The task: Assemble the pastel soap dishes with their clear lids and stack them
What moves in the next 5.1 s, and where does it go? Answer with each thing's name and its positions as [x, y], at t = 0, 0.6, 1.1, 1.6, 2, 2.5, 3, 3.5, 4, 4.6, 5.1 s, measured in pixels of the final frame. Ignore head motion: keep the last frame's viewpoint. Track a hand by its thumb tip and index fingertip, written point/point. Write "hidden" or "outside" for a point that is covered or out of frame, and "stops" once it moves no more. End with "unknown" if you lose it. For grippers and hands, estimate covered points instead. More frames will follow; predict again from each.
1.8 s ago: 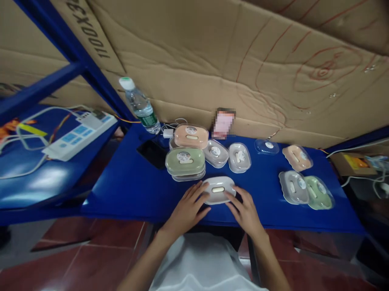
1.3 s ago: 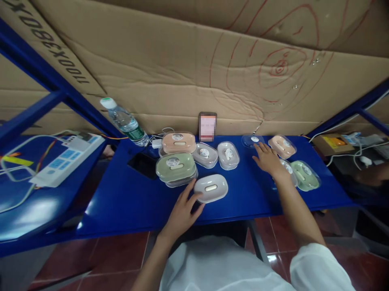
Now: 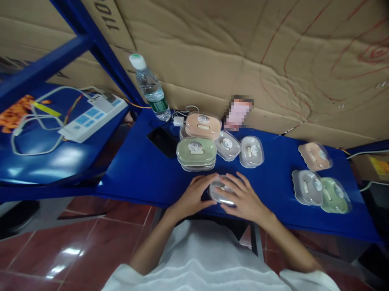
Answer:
gray soap dish: [221, 192] [241, 193] [272, 178] [275, 149] stops
clear lid with sticker: [222, 190] [243, 191] [274, 175] [276, 148] stops
gray slotted soap tray: [307, 188] [307, 188] [307, 188] [307, 188] [294, 184] [254, 187] [249, 186] [246, 184] [240, 184] [234, 183] [235, 187]
clear lid with sticker: [310, 186] [310, 186] [310, 186] [310, 186] [297, 183] [256, 185] [251, 183] [248, 182] [242, 182] [237, 181] [276, 182]
left hand: [216, 201]/[219, 175] [217, 199]/[225, 183] [216, 198]/[224, 188] [216, 196]/[223, 187] [217, 196]/[223, 188] [217, 196]/[223, 188] [217, 196]/[222, 187] [216, 196]/[222, 187] [216, 196]/[223, 187] [216, 195]/[223, 182] [216, 194]/[222, 183]
right hand: [223, 202]/[215, 190] [245, 208]/[247, 194] [268, 186]/[286, 176] [288, 186]/[311, 180] [289, 197]/[305, 191] [255, 203]/[264, 197] [250, 199]/[259, 189] [247, 198]/[253, 185] [241, 199]/[246, 185] [234, 193]/[241, 179] [271, 194]/[280, 184]

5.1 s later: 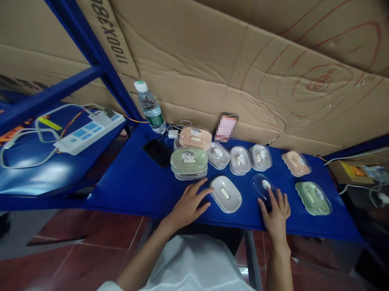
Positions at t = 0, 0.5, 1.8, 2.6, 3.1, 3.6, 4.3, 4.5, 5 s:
gray slotted soap tray: [226, 194] [217, 182] [224, 181] [281, 178] stops
cream soap dish base: hidden [209, 193] [213, 189] [217, 188] [228, 194] [241, 184] [272, 159] stops
green slotted soap tray: [189, 161] [189, 161] [189, 161] [189, 161] [188, 161] [189, 167] [211, 202] [211, 199] [216, 196]
clear lid with sticker: [188, 158] [188, 158] [188, 158] [188, 158] [188, 158] [190, 165] [213, 198] [249, 184] hidden
left hand: [208, 202]/[214, 191] [206, 198]/[208, 186] [205, 202]/[211, 195] [175, 186]/[177, 177] [186, 173]/[176, 151] [186, 182]/[178, 161] [209, 220]/[204, 190] [208, 215]/[205, 189] [212, 213]/[210, 196]
right hand: [260, 200]/[267, 189] [213, 198]/[211, 188] [226, 194]/[225, 187] [232, 199]/[233, 183] [233, 210]/[230, 198] unknown

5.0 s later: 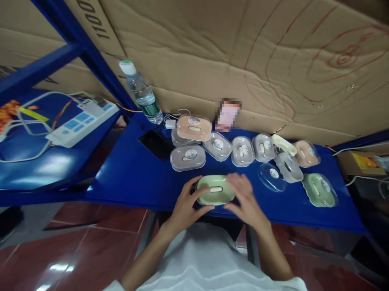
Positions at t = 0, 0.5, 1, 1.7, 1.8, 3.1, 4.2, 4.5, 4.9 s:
green slotted soap tray: [216, 190] [213, 185] [284, 146] [286, 152] stops
cream soap dish base: hidden hidden [212, 189] [291, 155] [292, 155] [292, 143] stops
gray soap dish: [188, 158] [188, 158] [188, 158] [189, 159] [189, 162] [188, 170] [221, 181] [235, 181] [304, 143]
left hand: [212, 206]/[210, 189] [213, 201]/[203, 174] [213, 204]/[216, 199] [187, 171]/[186, 156] [187, 171]/[185, 158] [191, 182]/[195, 174] [206, 194]/[207, 192] [207, 192]/[207, 176] [214, 192]/[218, 184]
right hand: [228, 197]/[230, 177] [214, 199]/[209, 188] [281, 156]/[286, 148] [286, 169]/[292, 163] [290, 165]/[297, 159] unknown

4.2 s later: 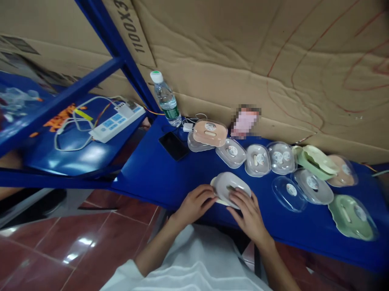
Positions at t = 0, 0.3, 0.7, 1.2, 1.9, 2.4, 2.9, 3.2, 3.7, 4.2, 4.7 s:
gray soap dish: [232, 189] [247, 191] [333, 158] [319, 156] stops
gray slotted soap tray: [231, 154] [231, 154] [231, 154] [231, 154] [218, 193] [220, 196] [220, 188] [233, 193] [232, 198] [257, 200] [268, 202]
clear lid with sticker: [232, 151] [232, 151] [232, 151] [232, 151] [219, 191] [230, 164] stops
cream soap dish base: hidden hidden hidden hidden hidden hidden [215, 217] [213, 203] [213, 194] [213, 194] [230, 193]
peach slotted soap tray: [210, 133] [210, 133] [210, 133] [210, 133] [210, 133] [210, 133] [210, 133] [210, 133] [210, 133] [204, 150] [179, 190]
clear lid with sticker: [210, 129] [210, 129] [210, 129] [210, 129] [210, 129] [210, 129] [210, 129] [210, 129] [210, 129] [202, 147] [178, 189]
left hand: [216, 201]/[216, 199] [217, 199]/[219, 183] [223, 200]/[228, 192] [218, 201]/[223, 198] [209, 206]/[205, 182] [211, 211]/[211, 201] [213, 220]/[215, 206] [209, 204]/[212, 198] [206, 158]/[209, 142] [201, 166]/[201, 142] [182, 202]/[179, 184]
right hand: [228, 209]/[226, 199] [246, 210]/[246, 202] [326, 169]/[334, 159] [245, 170]/[245, 155] [225, 207]/[227, 190] [226, 205]/[226, 187] [224, 206]/[218, 195] [235, 211]/[230, 201] [226, 214]/[220, 202] [244, 213]/[243, 198] [218, 207]/[208, 200]

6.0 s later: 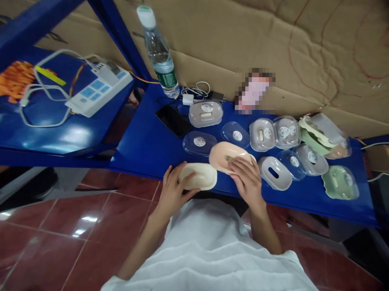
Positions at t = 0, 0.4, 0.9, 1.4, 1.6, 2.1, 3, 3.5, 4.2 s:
gray slotted soap tray: [275, 173] [275, 173] [276, 169] [241, 134] [242, 134] [264, 162] [242, 149] stops
peach slotted soap tray: [231, 158] [238, 140] [241, 140] [241, 140] [226, 128] [246, 149] [261, 166] stops
cream soap dish base: [198, 176] [205, 176] [210, 138] [204, 148] [201, 152] [214, 149] [207, 141] stops
gray slotted soap tray: [206, 114] [206, 114] [206, 114] [206, 114] [206, 114] [206, 114] [211, 112] [205, 115] [224, 109]
clear lid with sticker: [207, 110] [207, 110] [207, 110] [207, 110] [207, 110] [207, 110] [210, 108] [196, 94] [194, 94]
left hand: [197, 187]/[195, 172] [204, 188]/[203, 172] [212, 151]/[206, 136] [202, 160]/[200, 144] [200, 165]/[198, 149] [215, 159]/[208, 145] [207, 122]/[207, 101] [197, 113]/[193, 91] [197, 110]/[190, 87]
right hand: [229, 173]/[224, 164] [245, 169]/[244, 153] [275, 185]/[274, 175] [235, 148]/[232, 136] [232, 147]/[233, 135] [256, 172]/[259, 165] [238, 138]/[233, 124] [211, 124]/[202, 118] [230, 111]/[229, 113]

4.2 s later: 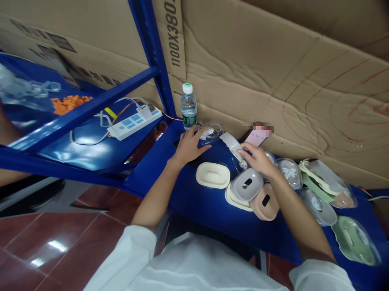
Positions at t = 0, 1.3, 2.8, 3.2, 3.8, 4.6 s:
gray slotted soap tray: [233, 149] [218, 141] [235, 150] stops
gray slotted soap tray: [268, 169] [268, 169] [267, 162] [274, 158] stops
clear lid with sticker: [270, 168] [270, 168] [273, 157] [272, 164] [271, 175] [271, 175]
cream soap dish base: hidden hidden [239, 163] [238, 161] [240, 197] [219, 225]
left hand: [209, 145]/[207, 128] [205, 151]/[213, 129] [246, 159]/[241, 144] [239, 158]/[235, 139] [246, 178]/[256, 178] [224, 242]/[227, 224]
right hand: [237, 150]/[236, 151] [222, 146]/[219, 144] [263, 165]/[271, 149] [268, 165]/[269, 153] [279, 169]/[289, 154] [287, 157]/[287, 144]

